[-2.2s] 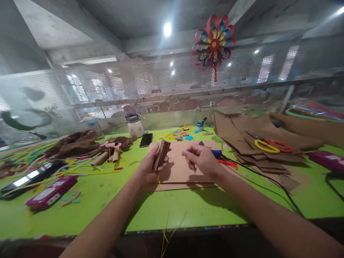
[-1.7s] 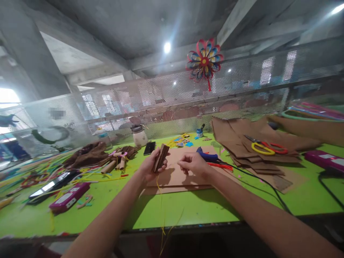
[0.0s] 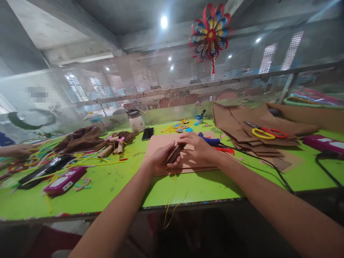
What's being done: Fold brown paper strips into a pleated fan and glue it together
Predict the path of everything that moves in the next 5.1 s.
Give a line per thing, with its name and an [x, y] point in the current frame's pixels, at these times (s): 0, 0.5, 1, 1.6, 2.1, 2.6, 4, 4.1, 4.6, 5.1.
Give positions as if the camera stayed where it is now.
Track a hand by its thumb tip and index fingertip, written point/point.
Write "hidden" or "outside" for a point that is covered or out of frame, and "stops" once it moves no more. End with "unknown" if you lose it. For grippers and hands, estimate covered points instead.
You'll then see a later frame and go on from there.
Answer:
pleated brown paper fan: [174, 153] [171, 155] [177, 137] [182, 130] [184, 129] [181, 124] [179, 147] [178, 147] [168, 151] [173, 143]
thin yellow string: [173, 195] [171, 203] [164, 177] [162, 186] [164, 174] [168, 182] [165, 186] stops
left hand: [175, 143]/[183, 154] [171, 139]/[182, 151] [161, 139]/[161, 141] [152, 139]/[150, 143] [159, 136]/[156, 140] [173, 138]/[178, 140] [182, 152]/[179, 155] [181, 151]/[178, 157] [174, 149]/[175, 152] [178, 147]/[179, 148]
right hand: [183, 150]/[176, 144] [184, 151]/[181, 150] [185, 143]/[184, 142] [189, 137]/[189, 137] [190, 136]/[190, 136] [188, 135]/[188, 134] [181, 150]/[179, 149] [182, 150]/[179, 148] [184, 141]/[182, 140] [181, 145]/[178, 146]

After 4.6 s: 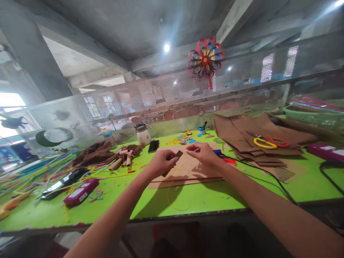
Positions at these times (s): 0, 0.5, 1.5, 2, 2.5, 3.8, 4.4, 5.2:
pleated brown paper fan: [173, 162] [177, 155] [172, 163] [173, 161] [175, 159] [182, 147] [174, 158] [169, 167]
thin yellow string: [169, 196] [169, 196] [169, 200] [166, 201] [165, 198] [152, 198] [140, 201] [142, 198]
left hand: [178, 160]/[179, 162] [181, 158]/[182, 159] [160, 143]/[165, 150] [156, 157]/[173, 164] [138, 182]/[137, 189] [91, 143]/[90, 158] [110, 161]/[107, 169] [105, 173]/[99, 181]
right hand: [187, 152]/[185, 151] [184, 156]/[182, 157] [186, 162]/[183, 158] [189, 158]/[187, 153] [190, 157]/[188, 152] [197, 146]/[198, 146] [191, 151]/[192, 151] [186, 160]/[187, 159]

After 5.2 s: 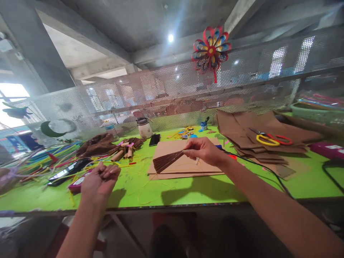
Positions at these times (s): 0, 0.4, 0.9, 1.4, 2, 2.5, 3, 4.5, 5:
pleated brown paper fan: [168, 160] [172, 159] [172, 162] [173, 162] [174, 166] [171, 171] [171, 174] [188, 163] [193, 184]
thin yellow string: [141, 188] [140, 189] [141, 189] [144, 189] [143, 188] [141, 191] [140, 193] [142, 189] [188, 207]
left hand: [106, 164]/[101, 170] [116, 160]/[112, 166] [115, 166]/[110, 174] [115, 167]/[112, 177] [114, 178]/[110, 187] [108, 183]/[100, 193] [107, 188]/[99, 198] unknown
right hand: [185, 154]/[187, 153] [188, 151]/[187, 150] [187, 153]/[182, 151] [185, 153]/[184, 153] [186, 154]/[188, 155] [184, 158]/[186, 160] [183, 161]/[185, 162] [197, 149]/[196, 148] [198, 166]/[194, 161]

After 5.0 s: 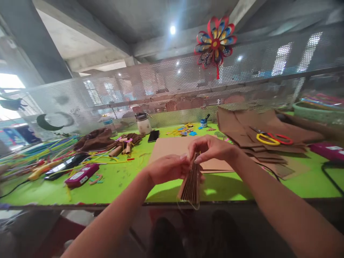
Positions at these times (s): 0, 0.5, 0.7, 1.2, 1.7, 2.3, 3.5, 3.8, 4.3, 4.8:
pleated brown paper fan: [191, 182] [179, 148] [169, 141] [160, 143] [168, 154] [165, 156] [156, 146] [158, 144] [161, 146] [167, 147]
thin yellow string: [185, 205] [186, 173] [171, 175] [170, 160] [165, 179] [166, 170] [168, 171] [171, 173] [174, 176] [179, 177]
left hand: [189, 157]/[200, 168] [176, 136]/[180, 139] [165, 129]/[166, 130] [153, 135]/[156, 135] [160, 139]/[164, 143] [155, 141]/[158, 146] [150, 134]/[155, 138] [161, 131]/[160, 132] [162, 131]/[162, 135] [159, 131]/[164, 137]
right hand: [198, 163]/[193, 159] [193, 135]/[193, 137] [182, 144]/[184, 153] [172, 163]/[173, 169] [166, 170]/[167, 181] [164, 177]/[172, 186] [170, 207]/[179, 212] [191, 183]/[199, 188] [171, 152]/[172, 152] [171, 156]/[170, 156]

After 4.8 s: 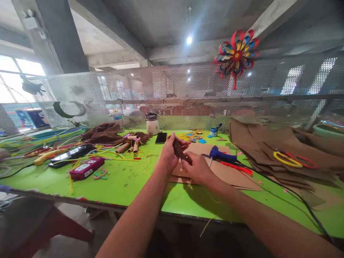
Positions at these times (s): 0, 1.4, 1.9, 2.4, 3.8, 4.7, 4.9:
pleated brown paper fan: [180, 150] [165, 142] [168, 147] [170, 156] [196, 155] [165, 185] [157, 189]
thin yellow string: [190, 185] [192, 175] [190, 191] [175, 166] [186, 200] [196, 189] [191, 195]
left hand: [174, 133]/[179, 140] [169, 135]/[171, 136] [168, 137]/[169, 140] [167, 139]/[171, 140] [199, 165]/[205, 160] [167, 194]/[169, 177] [165, 194]/[170, 182]
right hand: [183, 161]/[181, 161] [189, 153]/[191, 163] [181, 165]/[179, 175] [175, 176]/[180, 187] [205, 135]/[196, 139] [215, 128]/[212, 129] [216, 130]/[211, 132]

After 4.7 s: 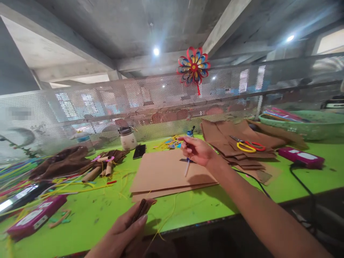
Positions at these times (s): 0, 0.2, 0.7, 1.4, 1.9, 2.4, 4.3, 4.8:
pleated brown paper fan: [142, 211] [131, 219] [132, 174] [135, 175] [139, 182] [156, 191] [67, 238] [95, 216]
thin yellow string: [173, 204] [169, 212] [169, 209] [169, 209] [168, 210] [178, 204] [146, 229] outside
left hand: [143, 220]/[147, 199] [139, 223]/[148, 204] [139, 174]/[145, 172] [140, 176]/[149, 170] [142, 187]/[152, 182] [167, 199]/[164, 200] [65, 253]/[78, 243] [97, 244]/[112, 214]
right hand: [184, 138]/[181, 139] [186, 138]/[182, 141] [194, 134]/[194, 141] [175, 163]/[172, 163] [178, 169]/[178, 178] [180, 155]/[180, 166] [177, 159]/[179, 163] [107, 243]/[96, 218]

